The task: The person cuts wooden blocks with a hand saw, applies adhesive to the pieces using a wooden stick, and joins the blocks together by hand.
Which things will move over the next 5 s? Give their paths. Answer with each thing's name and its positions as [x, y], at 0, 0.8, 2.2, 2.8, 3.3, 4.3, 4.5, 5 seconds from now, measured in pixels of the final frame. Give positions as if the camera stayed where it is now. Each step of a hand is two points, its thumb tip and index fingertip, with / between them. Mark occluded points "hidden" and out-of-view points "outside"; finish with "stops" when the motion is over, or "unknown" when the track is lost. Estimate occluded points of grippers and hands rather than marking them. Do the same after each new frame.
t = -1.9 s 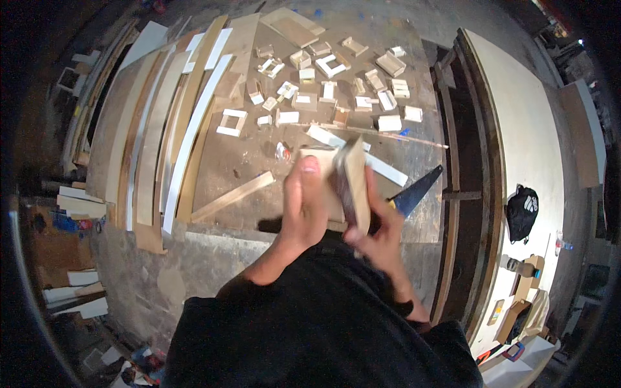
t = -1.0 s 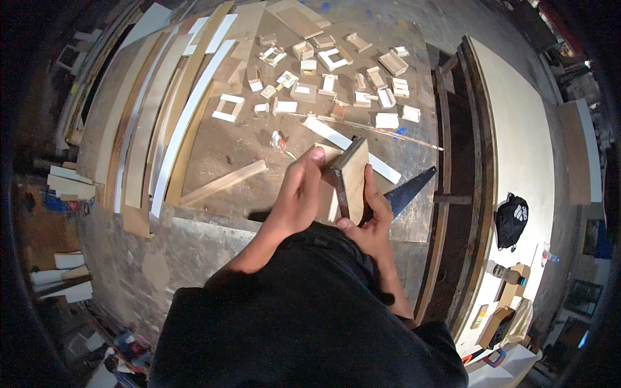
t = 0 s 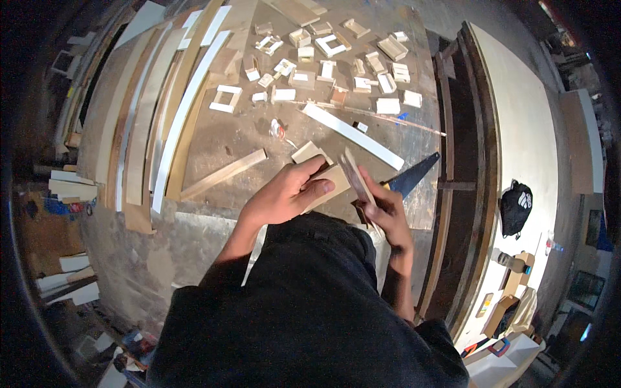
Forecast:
small wooden block: [327, 184] [305, 164] [306, 167] [327, 205] [320, 187] [260, 174] [234, 166] [228, 168]
flat wooden sanding block: [356, 180] [360, 181] [363, 176] [349, 193] [366, 165] [286, 161] [314, 170] [249, 165]
left hand: [330, 181]/[324, 175] [306, 163]/[307, 157] [301, 153]/[310, 152] [332, 227]/[324, 184] [331, 212]/[320, 166] [272, 184]/[266, 159] [242, 176]/[237, 151] [231, 177]/[231, 156]
right hand: [360, 208]/[358, 174] [358, 218]/[366, 172] [359, 206]/[372, 167] [353, 220]/[355, 186] [367, 193]/[374, 158] [296, 203]/[300, 150] [307, 206]/[318, 162] [243, 195]/[249, 149]

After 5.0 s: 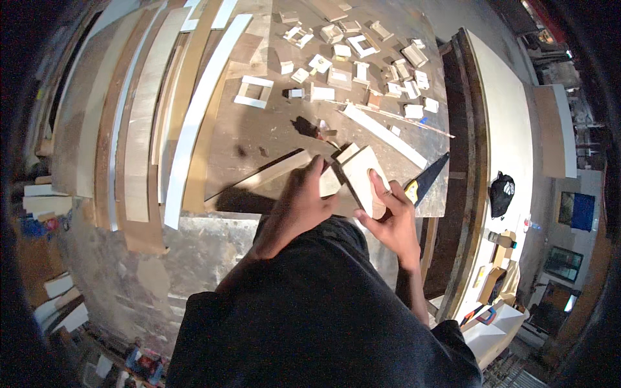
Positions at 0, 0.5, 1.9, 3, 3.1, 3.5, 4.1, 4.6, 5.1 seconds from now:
small wooden block: [328, 181] [301, 166] [307, 151] [369, 184] [373, 178] [405, 174] [418, 175] [408, 178] [387, 197]
flat wooden sanding block: [365, 180] [362, 169] [361, 154] [392, 167] [400, 168] [430, 162] [433, 160] [415, 180] [439, 164]
left hand: [334, 192]/[331, 168] [309, 181]/[304, 157] [312, 145]/[311, 134] [379, 185]/[376, 181] [386, 180]/[380, 176] [413, 173]/[403, 163] [426, 176]/[416, 164] [416, 178]/[403, 168] [370, 198]/[385, 165]
right hand: [355, 211]/[369, 166] [352, 199]/[371, 161] [360, 191]/[369, 147] [395, 199]/[393, 160] [403, 198]/[401, 158] [431, 195]/[428, 152] [436, 195]/[432, 153] [423, 215]/[419, 174] [440, 218]/[434, 147]

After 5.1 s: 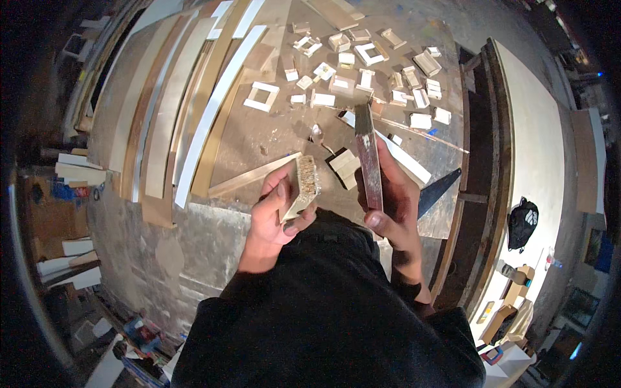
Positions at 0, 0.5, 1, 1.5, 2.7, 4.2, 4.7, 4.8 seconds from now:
small wooden block: [301, 188] [316, 224] [305, 189] [297, 199] [286, 182] [259, 168] [271, 198] [272, 198]
flat wooden sanding block: [368, 160] [333, 161] [349, 171] [345, 171] [316, 163] [305, 166] [287, 189] [285, 174]
left hand: [278, 185]/[304, 157] [320, 201]/[325, 206] [311, 203]/[310, 175] [298, 188]/[306, 180] [290, 177]/[292, 175] [274, 181]/[269, 153] [275, 208]/[275, 183] [280, 210]/[281, 186]
right hand: [359, 220]/[372, 143] [325, 207]/[347, 142] [358, 206]/[350, 153] [346, 209]/[347, 160] [327, 214]/[323, 163] [298, 202]/[314, 153] [286, 217]/[288, 183] [288, 215]/[290, 180]

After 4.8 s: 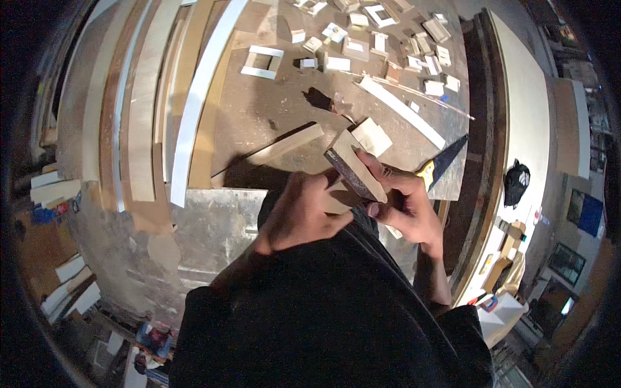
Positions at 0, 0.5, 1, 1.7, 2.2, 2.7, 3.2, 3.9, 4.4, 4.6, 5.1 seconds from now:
small wooden block: [337, 199] [317, 175] [331, 186] [341, 187] [334, 198] [331, 220] [328, 212] [337, 197] [366, 204] [370, 202] [379, 188]
flat wooden sanding block: [356, 171] [344, 165] [341, 154] [356, 150] [397, 163] [351, 184] [393, 180] [390, 189] [383, 159] [399, 157] [404, 156]
left hand: [350, 213]/[344, 183] [331, 193]/[321, 167] [335, 200]/[326, 160] [349, 205]/[340, 178] [347, 216]/[339, 195] [341, 228]/[340, 192] [341, 246]/[336, 215] [341, 203]/[330, 187] [371, 221]/[363, 195] [386, 220]/[371, 177] [397, 208]/[379, 172]
right hand: [370, 220]/[362, 177] [362, 212]/[356, 167] [356, 200]/[350, 164] [368, 197]/[361, 151] [392, 208]/[390, 155] [377, 232]/[364, 170] [392, 215]/[390, 171] [386, 229]/[397, 173] [381, 185]/[389, 156] [384, 168]/[405, 160] [396, 163]/[417, 164]

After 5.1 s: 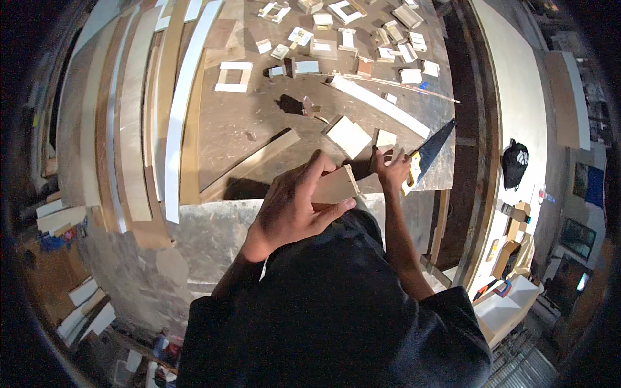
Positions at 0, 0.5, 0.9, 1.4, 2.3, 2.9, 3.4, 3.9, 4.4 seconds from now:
small wooden block: [334, 186] [404, 178] [452, 162] [443, 154] [441, 156] [439, 156] [446, 155] [479, 165] [442, 174]
hand saw with yellow handle: [423, 158] [439, 159] [498, 171] [506, 175] [497, 169] [486, 154] [489, 166] [489, 182] [447, 180]
left hand: [354, 205]/[332, 170] [412, 188]/[402, 167] [449, 170]/[456, 154] [436, 162]/[452, 150] [438, 161]/[443, 156] [435, 162]/[439, 156] [445, 162]/[452, 150] [479, 173]/[478, 155] [454, 180]/[446, 180]
right hand: [379, 154]/[401, 152] [396, 183]/[402, 173] [457, 196]/[457, 197] [469, 203]/[469, 203] [471, 201]/[468, 201] [463, 177]/[462, 176] [470, 192]/[470, 188] [463, 212]/[466, 212] [420, 210]/[428, 208]

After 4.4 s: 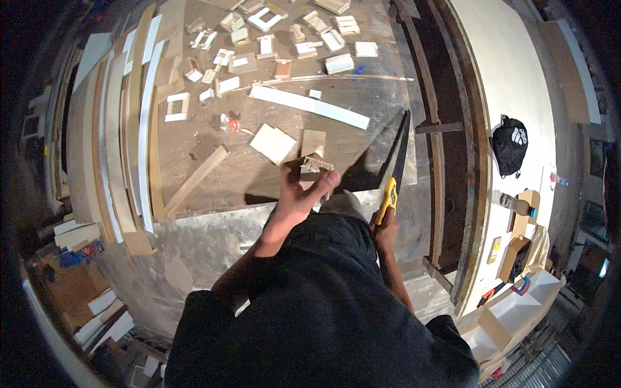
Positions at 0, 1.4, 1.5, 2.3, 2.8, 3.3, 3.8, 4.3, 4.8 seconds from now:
small wooden block: [314, 171] [180, 204] [181, 201] [247, 188] [238, 183] [252, 177] [253, 174] [254, 173] [249, 173]
hand saw with yellow handle: [396, 175] [374, 145] stops
small wooden block: [282, 149] [282, 149] [282, 149] [282, 149] [282, 149] [279, 151] [268, 163] stops
left hand: [333, 175]/[327, 177] [195, 220]/[180, 190] [196, 215]/[181, 187] [255, 203]/[243, 183] [250, 185]/[239, 181] [250, 168]/[247, 170] [246, 170]/[248, 170] [251, 169]/[247, 166] [246, 171]/[241, 168]
right hand: [374, 212]/[383, 209] [341, 165]/[350, 161] [339, 162]/[348, 159] [277, 180]/[280, 186] [310, 172]/[315, 148] [290, 158]/[291, 135] [279, 166]/[280, 156] [272, 171]/[274, 156] [274, 169]/[281, 154]

